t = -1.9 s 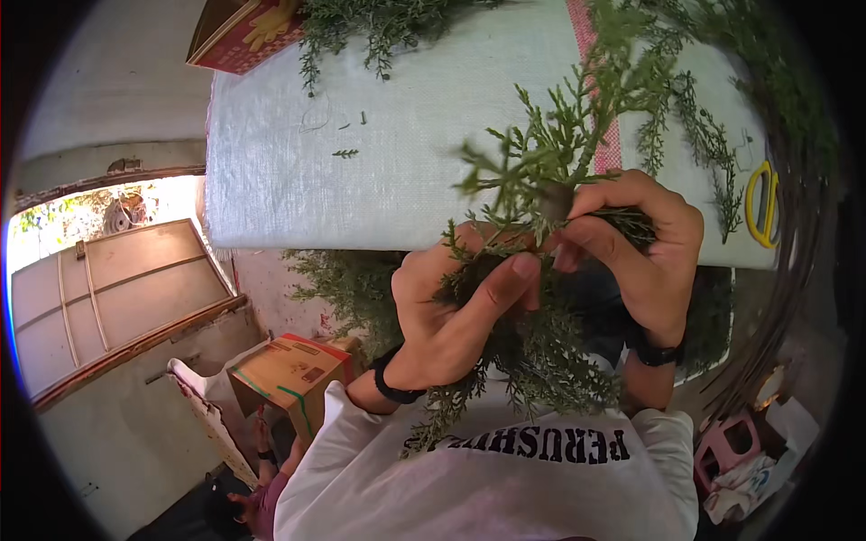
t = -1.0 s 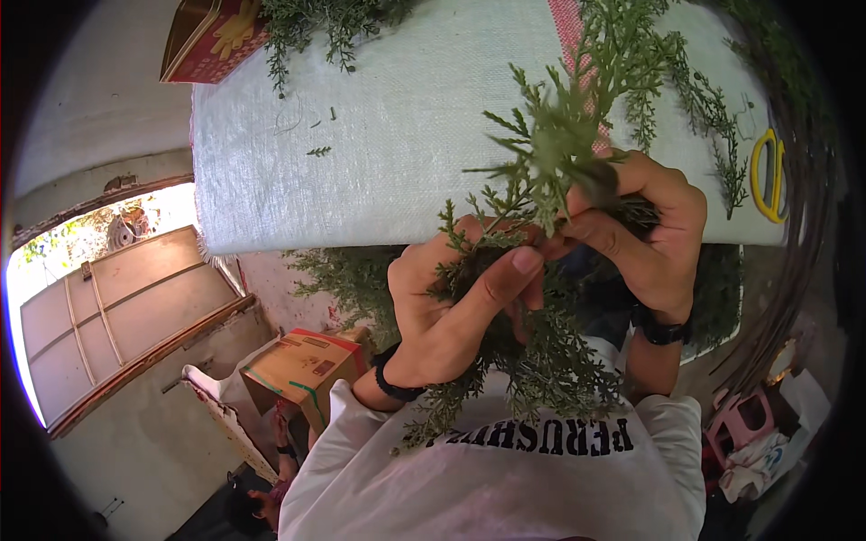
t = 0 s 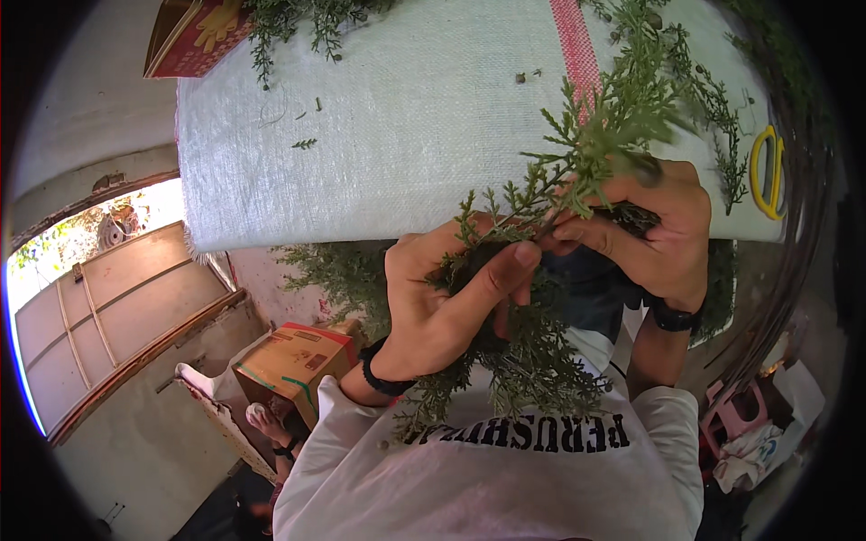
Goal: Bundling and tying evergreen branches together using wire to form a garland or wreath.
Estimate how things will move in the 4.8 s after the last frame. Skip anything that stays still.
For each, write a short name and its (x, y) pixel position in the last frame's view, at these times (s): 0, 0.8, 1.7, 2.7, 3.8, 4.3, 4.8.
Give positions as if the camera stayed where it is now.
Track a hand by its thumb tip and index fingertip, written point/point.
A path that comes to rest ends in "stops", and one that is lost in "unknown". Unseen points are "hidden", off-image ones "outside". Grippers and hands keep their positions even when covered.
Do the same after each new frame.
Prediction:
long evergreen branch with attached sprigs: (533, 235) (555, 280) (527, 236) (333, 255) (289, 275) (338, 236) (375, 224)
small evergreen sprig: (628, 216) hidden hidden (549, 248) hidden hidden hidden
small evergreen sprig: (706, 97) (706, 97) (706, 97) (706, 97) (706, 97) (706, 97) (719, 55)
left hand: (528, 256)/(543, 234) (545, 293)/(545, 268) (503, 235)/(515, 232) (333, 281)/(326, 249) (285, 304)/(269, 276) (337, 267)/(338, 242) (378, 259)/(380, 242)
right hand: (572, 230)/(570, 210) (584, 250)/(587, 210) (541, 267)/(556, 232) (506, 254)/(503, 220) (572, 258)/(555, 230) (712, 71)/(700, 44) (731, 38)/(713, 10)

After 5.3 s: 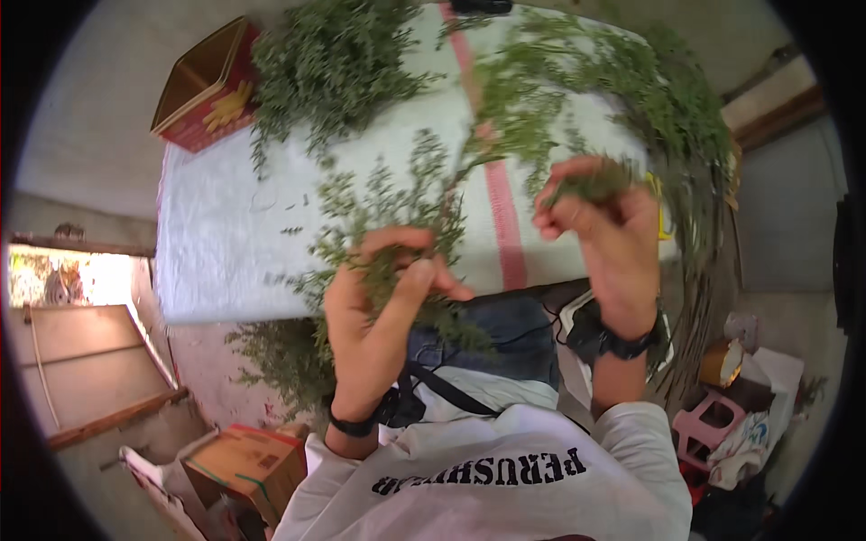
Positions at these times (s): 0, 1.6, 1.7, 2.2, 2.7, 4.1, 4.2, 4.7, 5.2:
long evergreen branch with attached sprigs: (430, 250) (456, 267) (456, 276) (436, 284) (440, 287) (256, 360) (274, 353) (438, 313) (422, 297)
small evergreen sprig: (595, 183) (532, 260) (534, 263) (521, 280) (520, 286) hidden hidden hidden hidden
small evergreen sprig: hidden hidden hidden hidden hidden hidden hidden (593, 161) (612, 172)
left hand: (420, 265)/(424, 237) (451, 282)/(444, 247) (448, 289)/(441, 253) (426, 293)/(421, 264) (427, 298)/(426, 267) (257, 384)/(245, 372) (276, 383)/(263, 367) (429, 332)/(422, 308) (423, 311)/(413, 287)
right hand: (559, 199)/(553, 175) (484, 266)/(477, 253) (482, 272)/(473, 260) (455, 290)/(455, 277) (456, 299)/(449, 284) (441, 390)/(419, 355) (487, 368)/(470, 340) (615, 193)/(627, 186) (629, 205)/(638, 204)

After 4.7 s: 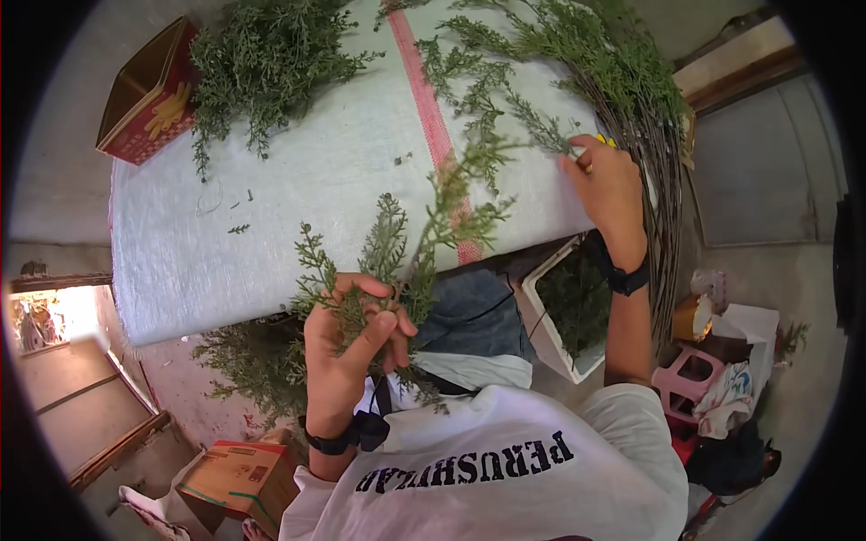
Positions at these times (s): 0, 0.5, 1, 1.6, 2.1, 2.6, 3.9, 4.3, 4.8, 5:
long evergreen branch with attached sprigs: (395, 298) (376, 283) (415, 259) (421, 264) (408, 274) (169, 438) (373, 276) (426, 247) (441, 245) (443, 247)
small evergreen sprig: (541, 128) (559, 138) (515, 213) (478, 214) (464, 246) (311, 358) hidden hidden hidden hidden
small evergreen sprig: (482, 119) (482, 119) (482, 119) (482, 119) (482, 119) (482, 119) (480, 157) (498, 192) (498, 199) (496, 199)
left hand: (388, 318)/(378, 294) (378, 296)/(366, 273) (407, 270)/(395, 239) (419, 275)/(407, 243) (399, 286)/(385, 253) (164, 443)/(149, 434) (372, 287)/(362, 256) (416, 256)/(399, 226) (437, 260)/(420, 226) (438, 261)/(422, 227)
right hand: (567, 160)/(579, 152) (582, 171)/(591, 170) (483, 234)/(466, 226) (456, 249)/(427, 243) (432, 268)/(417, 262) (338, 379)/(344, 364) (515, 164)/(515, 157) (477, 213)/(458, 218) (463, 238)/(441, 235) (464, 239)/(442, 234)

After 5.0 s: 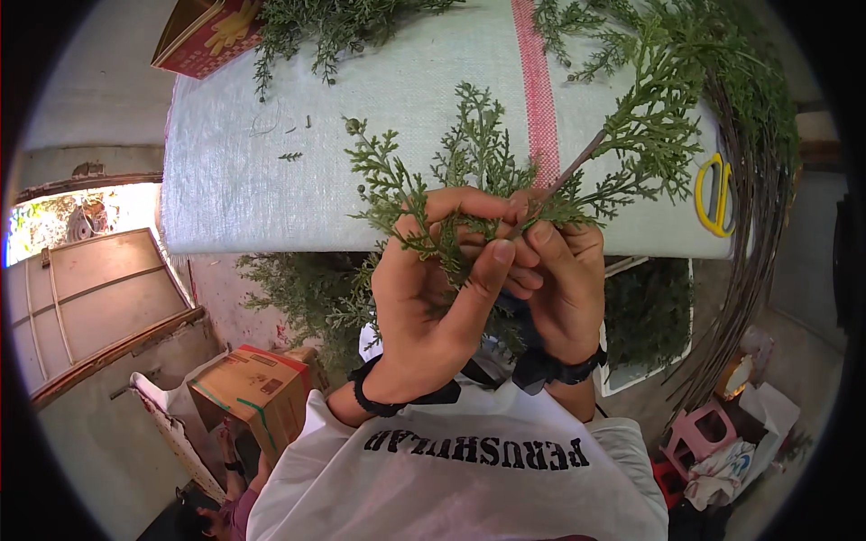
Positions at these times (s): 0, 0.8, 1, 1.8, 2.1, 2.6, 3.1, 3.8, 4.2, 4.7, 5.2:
long evergreen branch with attached sprigs: (514, 233) (510, 230) (511, 229) (534, 230) (485, 223) (436, 230) (497, 322) (502, 327) (449, 370) (402, 393) (409, 376)
small evergreen sprig: (605, 57) (605, 57) (605, 57) (605, 57) (610, 58) (619, 60) (646, 220) (625, 272) (544, 261) (341, 260) hidden
left hand: (503, 250)/(495, 202) (501, 247)/(498, 204) (501, 248)/(504, 208) (514, 247)/(515, 212) (476, 233)/(476, 206) (422, 242)/(433, 232) (475, 333)/(504, 320) (492, 328)/(512, 331) (443, 368)/(452, 367) (417, 419)/(429, 411) (409, 414)/(422, 405)
right hand: (542, 230)/(517, 216) (539, 228)/(520, 213) (534, 230)/(522, 208) (548, 236)/(538, 227) (568, 211)/(565, 196) (654, 54)/(648, 40) (610, 213)/(606, 206) (562, 276)/(577, 247) (478, 265)/(488, 244) (357, 282)/(370, 258) (418, 307)/(411, 287)

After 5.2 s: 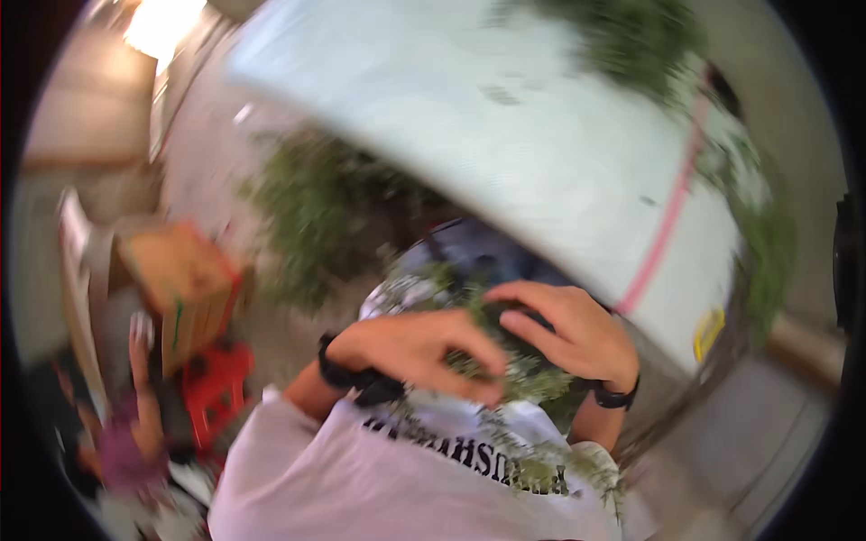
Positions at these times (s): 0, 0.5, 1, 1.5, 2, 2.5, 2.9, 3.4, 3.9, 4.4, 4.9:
long evergreen branch with attached sprigs: (487, 372) (515, 379) (524, 357) (572, 349) (568, 357) (582, 361) (575, 362) (575, 367) (598, 370) (614, 361) (613, 360)
small evergreen sprig: (702, 163) (702, 163) (704, 160) (728, 247) (707, 259) (706, 251) (666, 242) (676, 239) (709, 302) (695, 321) (679, 337)
left hand: (484, 410)/(485, 403) (509, 390)/(507, 395) (523, 355)/(523, 358) (561, 351)/(567, 350) (559, 358)/(564, 354) (573, 360)/(577, 359) (572, 362)/(569, 362) (567, 367)/(569, 364) (594, 368)/(597, 365) (608, 362)/(608, 357) (605, 363)/(605, 356)
right hand: (512, 309)/(502, 285) (716, 177)/(718, 166) (711, 140)/(714, 130) (707, 255)/(701, 230) (716, 302)/(723, 294) (702, 293)/(704, 288) (669, 304)/(672, 292) (673, 290)/(686, 271) (692, 319)/(689, 296) (647, 346)/(650, 329) (634, 345)/(644, 334)

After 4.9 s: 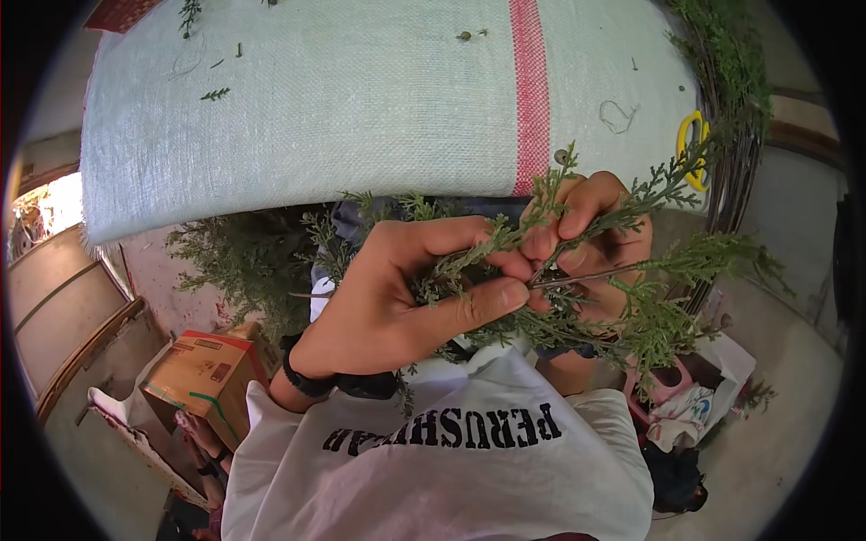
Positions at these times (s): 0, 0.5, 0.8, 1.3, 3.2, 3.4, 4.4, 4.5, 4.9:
long evergreen branch with attached sprigs: (528, 285) (518, 285) (516, 283) (341, 361) (421, 344) (429, 342) (484, 296) (485, 307) (501, 292)
small evergreen sprig: (636, 203) (650, 228) (631, 225) (386, 197) hidden hidden hidden hidden hidden
small evergreen sprig: hidden hidden hidden hidden hidden hidden (629, 310) (563, 277) (566, 266)
left hand: (514, 295)/(519, 280) (503, 295)/(509, 279) (500, 287)/(506, 271) (331, 368)/(336, 355) (421, 351)/(428, 346) (423, 353)/(430, 347) (474, 300)/(474, 296) (481, 305)/(478, 297) (491, 303)/(483, 289)
right hand: (554, 249)/(568, 222) (542, 265)/(560, 236) (538, 271)/(548, 235) (375, 262)/(370, 242) unknown

